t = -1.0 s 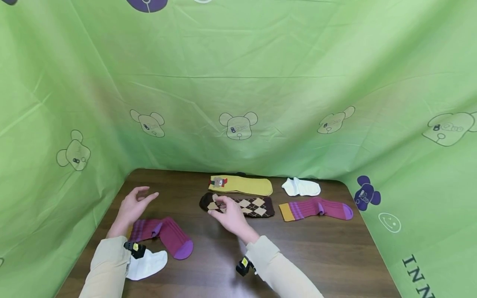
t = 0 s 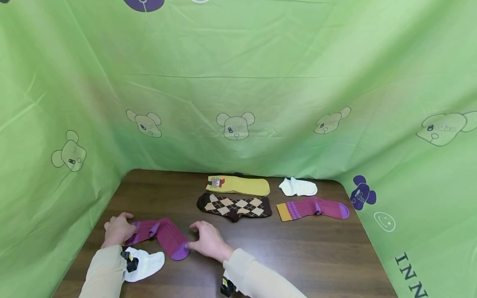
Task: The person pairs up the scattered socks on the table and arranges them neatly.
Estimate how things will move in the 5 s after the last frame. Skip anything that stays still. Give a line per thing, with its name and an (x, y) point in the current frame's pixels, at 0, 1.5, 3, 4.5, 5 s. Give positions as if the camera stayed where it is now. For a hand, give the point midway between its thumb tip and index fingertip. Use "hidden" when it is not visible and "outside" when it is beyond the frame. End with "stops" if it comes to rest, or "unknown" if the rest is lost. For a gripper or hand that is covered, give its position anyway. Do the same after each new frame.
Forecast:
purple sock with mustard cuff: (161, 230) (170, 223) (186, 217) (217, 207) (221, 208)
left hand: (136, 225) (152, 225) (168, 216) (182, 202) (185, 197)
right hand: (191, 238) (197, 244) (218, 216) (257, 202) (263, 202)

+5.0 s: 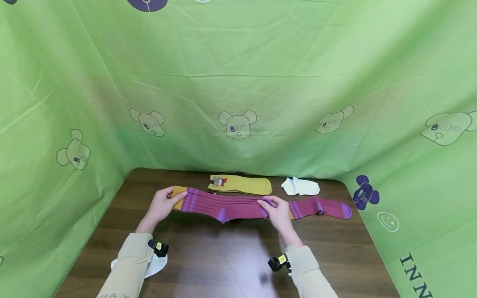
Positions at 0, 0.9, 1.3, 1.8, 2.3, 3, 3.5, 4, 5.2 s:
purple sock with mustard cuff: (223, 207) (235, 221) (236, 232) (237, 235) (236, 235) (236, 234) (236, 234) (236, 233) (235, 230)
left hand: (187, 196) (198, 209) (203, 220) (202, 227) (200, 226) (198, 225) (198, 227) (198, 227) (235, 203)
right hand: (265, 201) (278, 213) (276, 223) (276, 228) (281, 227) (284, 226) (285, 229) (286, 232) (323, 210)

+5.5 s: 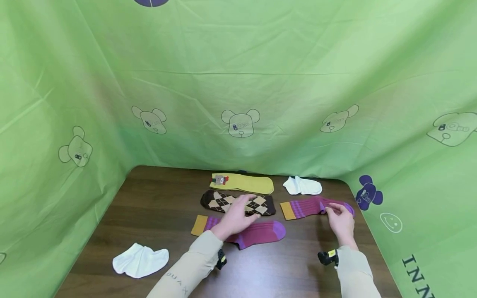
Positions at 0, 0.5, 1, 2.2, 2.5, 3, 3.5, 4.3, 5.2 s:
purple sock with mustard cuff: (317, 205) (317, 205) (317, 205) (317, 212) (317, 217) (318, 218) (317, 220) (314, 214) (308, 203)
left hand: (262, 207) (291, 218) (295, 225) (292, 229) (291, 228) (296, 221) (295, 209) (294, 199) (276, 186)
right hand: (336, 207) (346, 207) (343, 210) (343, 222) (344, 224) (346, 225) (348, 226) (348, 218) (342, 206)

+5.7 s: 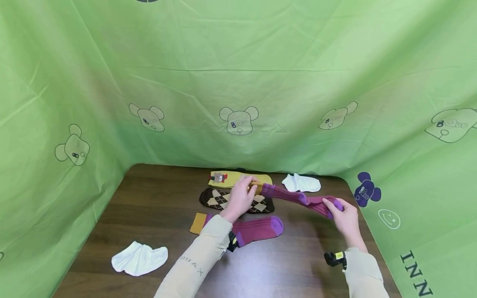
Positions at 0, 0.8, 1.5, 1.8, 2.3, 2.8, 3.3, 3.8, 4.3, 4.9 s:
purple sock with mustard cuff: (297, 198) (283, 193) (277, 196) (273, 199) (269, 204) (264, 205) (258, 202) (254, 202) (251, 208) (246, 225)
left hand: (263, 184) (244, 182) (242, 184) (241, 185) (239, 188) (236, 187) (228, 184) (222, 193) (217, 197) (213, 210)
right hand: (333, 202) (324, 200) (319, 200) (316, 201) (311, 202) (309, 202) (303, 206) (303, 202) (303, 208) (294, 214)

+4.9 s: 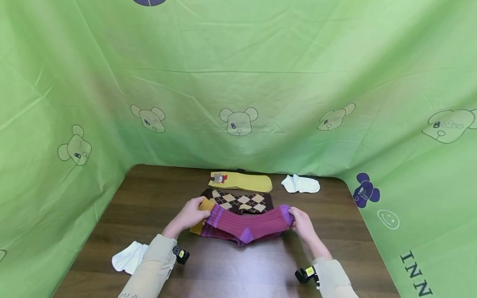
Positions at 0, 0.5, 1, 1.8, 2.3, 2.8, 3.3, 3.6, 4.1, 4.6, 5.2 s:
purple sock with mustard cuff: (245, 225) (240, 230) (238, 231) (239, 227) stops
left hand: (213, 210) (208, 217) (202, 223) (200, 217) (201, 223) (199, 219) (199, 218) (202, 213) (202, 206) (191, 201) (160, 212)
right hand: (293, 214) (283, 222) (279, 226) (286, 222) (280, 227) (279, 230) (278, 228) (277, 221) (275, 209) (272, 205) (264, 203)

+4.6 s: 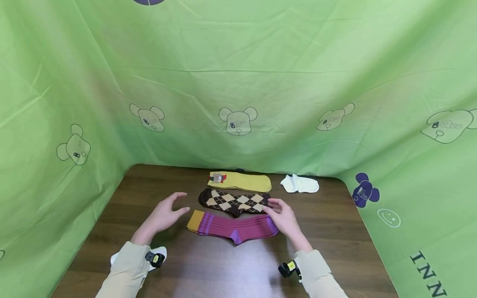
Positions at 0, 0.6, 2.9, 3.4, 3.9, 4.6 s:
white ankle sock: (154, 256) (154, 256) (143, 264) (151, 260) (154, 258) (157, 245)
left hand: (190, 201) (159, 212) (141, 250) (147, 246) (148, 244) (151, 235)
right hand: (272, 205) (264, 203) (174, 245) (178, 253) (183, 258) (184, 241)

